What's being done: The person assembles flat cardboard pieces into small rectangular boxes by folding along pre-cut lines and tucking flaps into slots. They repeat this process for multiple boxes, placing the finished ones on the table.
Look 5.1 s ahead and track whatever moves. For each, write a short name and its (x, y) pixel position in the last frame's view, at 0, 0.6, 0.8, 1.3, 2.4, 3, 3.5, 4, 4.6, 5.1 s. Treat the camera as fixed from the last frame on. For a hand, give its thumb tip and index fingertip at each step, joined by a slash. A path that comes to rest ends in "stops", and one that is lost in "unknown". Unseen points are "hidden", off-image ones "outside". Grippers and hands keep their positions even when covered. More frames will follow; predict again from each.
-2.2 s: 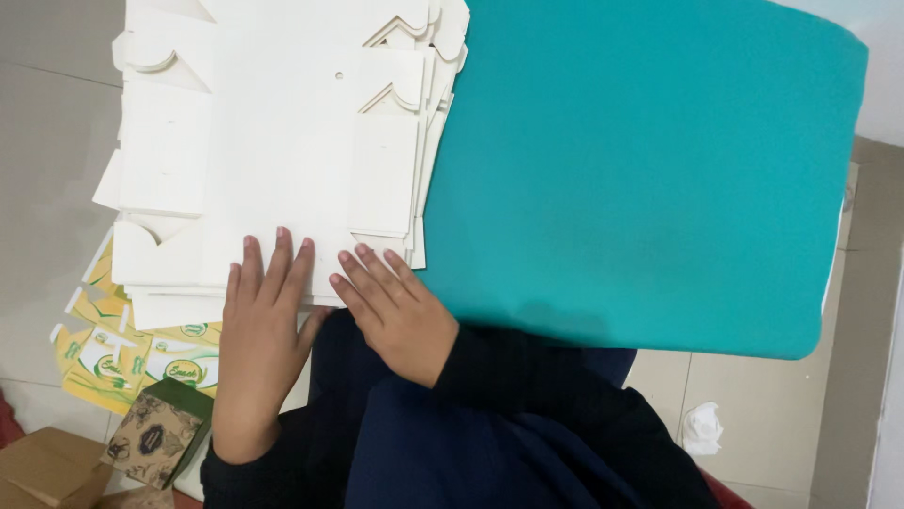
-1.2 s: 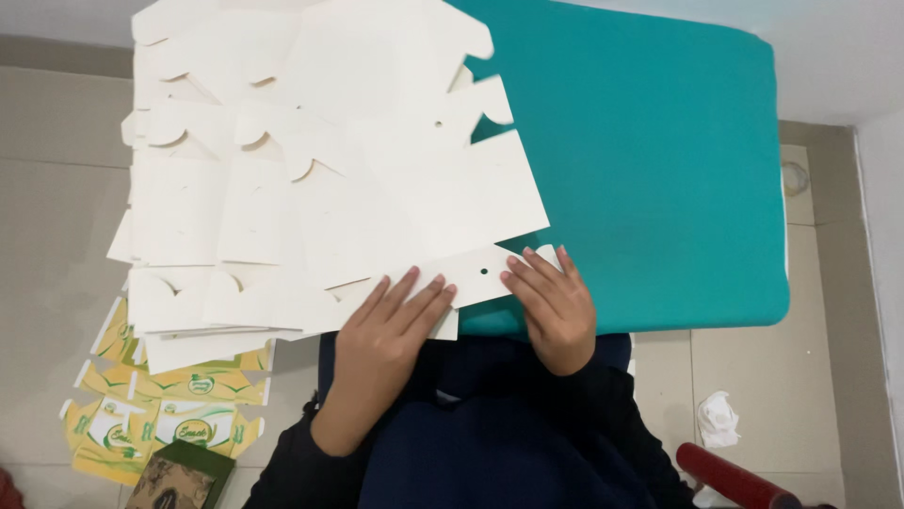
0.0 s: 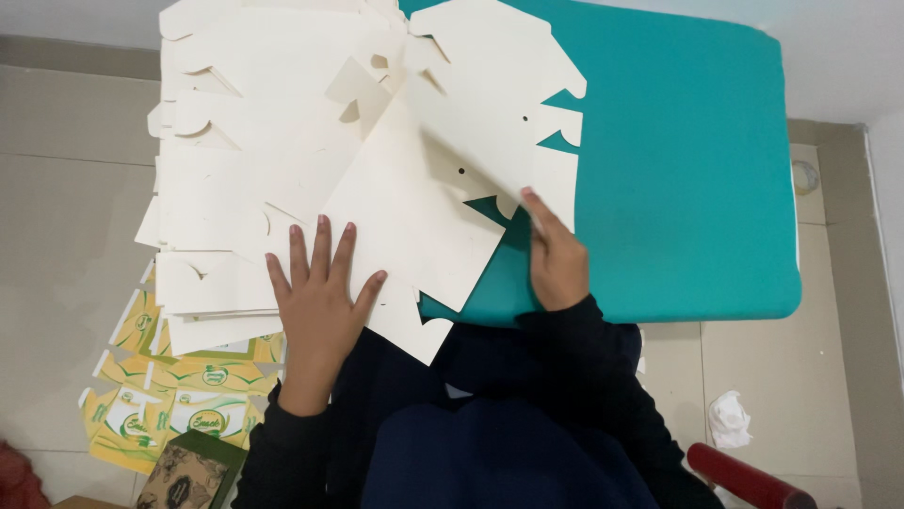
white die-cut box blank with yellow-green printed side: (483, 134) (579, 183) (572, 177) (574, 174) (579, 176) (579, 176) (579, 176) (579, 176) (566, 187) (551, 184)
white die-cut box blank: (388, 212) (296, 140) (303, 127) (295, 124) stops
left hand: (386, 271)/(351, 229) (326, 224)/(259, 207) (352, 229)/(280, 195) (603, 359)/(600, 323) (718, 505)/(736, 503) (541, 154)/(544, 145) (487, 87)/(492, 76) (547, 228)/(551, 196) (518, 335)/(513, 279) (559, 317)/(541, 251)
right hand: (539, 224)/(522, 194) (618, 299)/(583, 269) (592, 295)/(578, 261) (569, 295)/(562, 265) (661, 157)/(673, 113) (485, 295)/(507, 265) (455, 398)/(444, 414) (531, 338)/(524, 305) (580, 298)/(567, 286) (571, 249)/(568, 211)

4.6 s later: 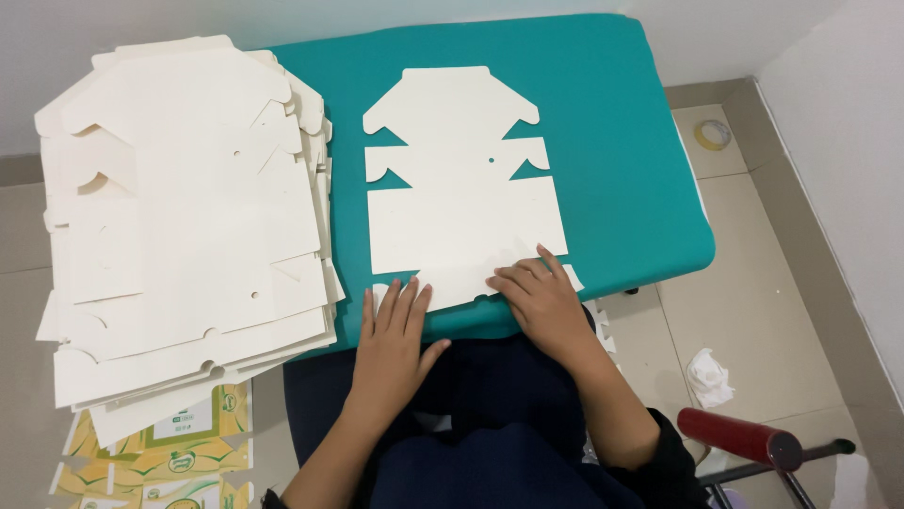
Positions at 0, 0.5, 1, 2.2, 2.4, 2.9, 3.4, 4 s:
white die-cut box blank with yellow-green printed side: (460, 189) (451, 190) (450, 188) (461, 232) (457, 219) (464, 187) (459, 186) (458, 193)
left hand: (449, 341)/(430, 288) (487, 315)/(455, 255) (452, 306)/(423, 251) (496, 375)/(505, 337) (497, 331)/(501, 285) (500, 285)/(470, 232) (498, 286)/(470, 233) (502, 305)/(468, 238)
right hand: (503, 291)/(489, 283) (486, 247)/(474, 212) (492, 276)/(512, 238) (528, 292)/(507, 275) (514, 247)/(509, 254) (494, 178)/(487, 157) (495, 176)/(488, 161) (500, 258)/(488, 231)

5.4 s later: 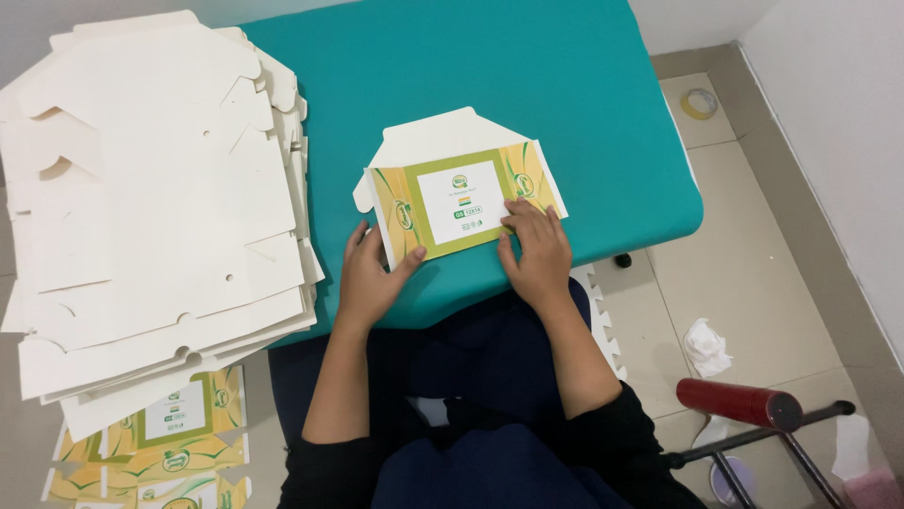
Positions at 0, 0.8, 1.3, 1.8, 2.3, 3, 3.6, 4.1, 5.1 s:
white die-cut box blank with yellow-green printed side: (460, 191) (444, 136) (434, 156) (435, 155) (435, 156) (435, 156) (443, 149) (522, 73) (484, 146)
left hand: (429, 250)/(396, 213) (407, 186)/(388, 227) (473, 279)/(442, 221) (477, 307)/(448, 223) (477, 307)/(447, 223) (478, 305)/(447, 223) (478, 308)/(449, 223) (420, 246)/(399, 199) (387, 241)/(371, 205)
right hand: (502, 232)/(502, 224) (447, 251)/(458, 201) (446, 255)/(447, 213) (437, 257)/(459, 208) (440, 256)/(460, 206) (481, 233)/(516, 200) (525, 143)/(524, 145) (545, 135)/(527, 125) (417, 218)/(400, 201)

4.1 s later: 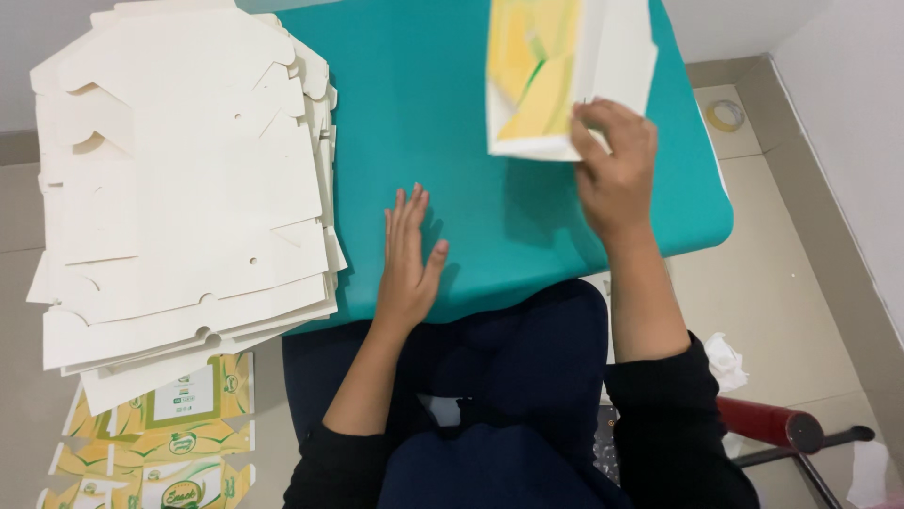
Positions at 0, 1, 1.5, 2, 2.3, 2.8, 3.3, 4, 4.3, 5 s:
white die-cut box blank with yellow-green printed side: (565, 71) (517, 144) (501, 141) (495, 147) (498, 147) (502, 148) (499, 148) (495, 140) stops
left hand: (448, 240)/(430, 192) (414, 234)/(400, 197) (419, 230)/(402, 192) (423, 233)/(401, 187) (427, 231)/(409, 191) (413, 235)/(405, 194) (403, 209)/(401, 183) (397, 208)/(401, 187) (405, 211)/(411, 178) (413, 213)/(423, 191)
right hand: (583, 135)/(565, 124) (444, 213)/(428, 195) (414, 184)/(418, 180) (397, 185)/(410, 154) (409, 194)/(408, 191) (409, 209)/(414, 193) (448, 239)/(441, 201) (463, 179)/(453, 148) (478, 186)/(485, 173) (495, 188)/(500, 189)

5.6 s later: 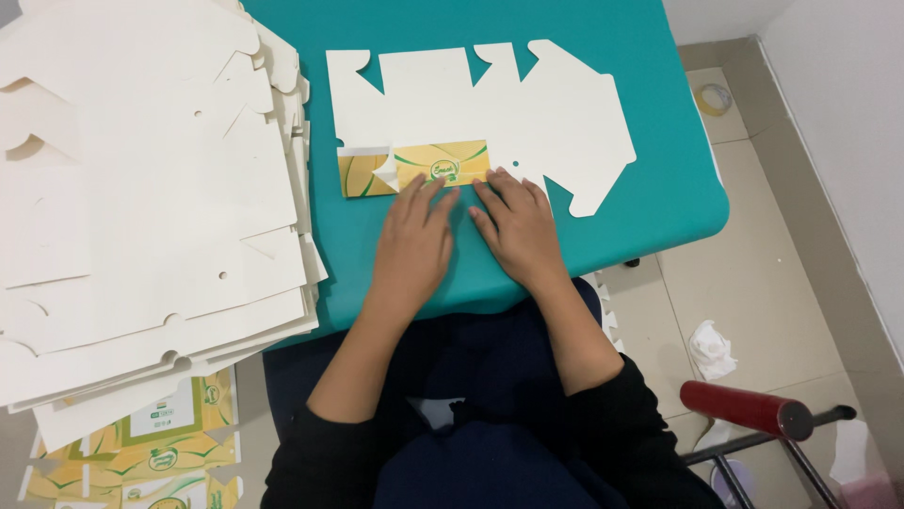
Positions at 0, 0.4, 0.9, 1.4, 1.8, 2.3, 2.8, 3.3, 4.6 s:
left hand: (444, 222)/(459, 191) (470, 217)/(475, 179) (490, 202)/(475, 182) (497, 206)/(509, 170) (498, 204)/(507, 172) (496, 205)/(505, 175) (502, 203)/(507, 171) (502, 203)/(506, 172) (491, 219)/(459, 179)
right hand: (468, 210)/(474, 185) (500, 216)/(505, 211) (542, 163)/(553, 127) (528, 165)/(535, 163) (547, 165)/(549, 175) (534, 172)/(530, 168) (566, 213)/(579, 171) (585, 158)/(604, 145) (525, 284)/(520, 254)

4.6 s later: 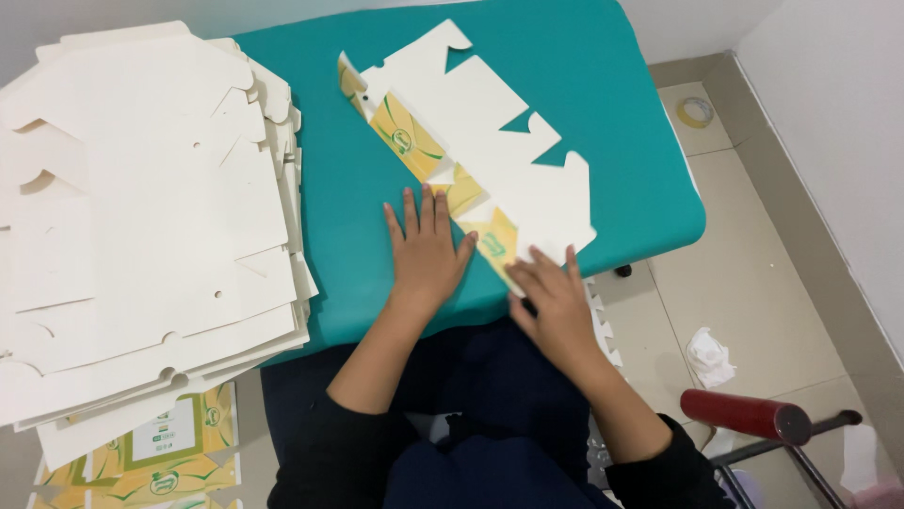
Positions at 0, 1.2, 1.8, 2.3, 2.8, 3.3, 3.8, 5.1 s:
white die-cut box blank with yellow-green printed side: (466, 156) (457, 170) (454, 167) (462, 166) (508, 178) (479, 164) (469, 152) (468, 157)
left hand: (475, 234)/(444, 197) (422, 290)/(427, 260) (422, 289)/(433, 271) (451, 313)/(448, 276) (479, 326)/(483, 285) (366, 248)/(363, 220) (359, 237)/(354, 206) (373, 243)/(365, 220)
right hand: (510, 295)/(503, 267) (431, 316)/(427, 282) (434, 316)/(423, 293) (501, 296)/(500, 267) (533, 293)/(513, 255) (443, 269)/(434, 245) (400, 208)/(415, 166) (401, 215)/(407, 214)

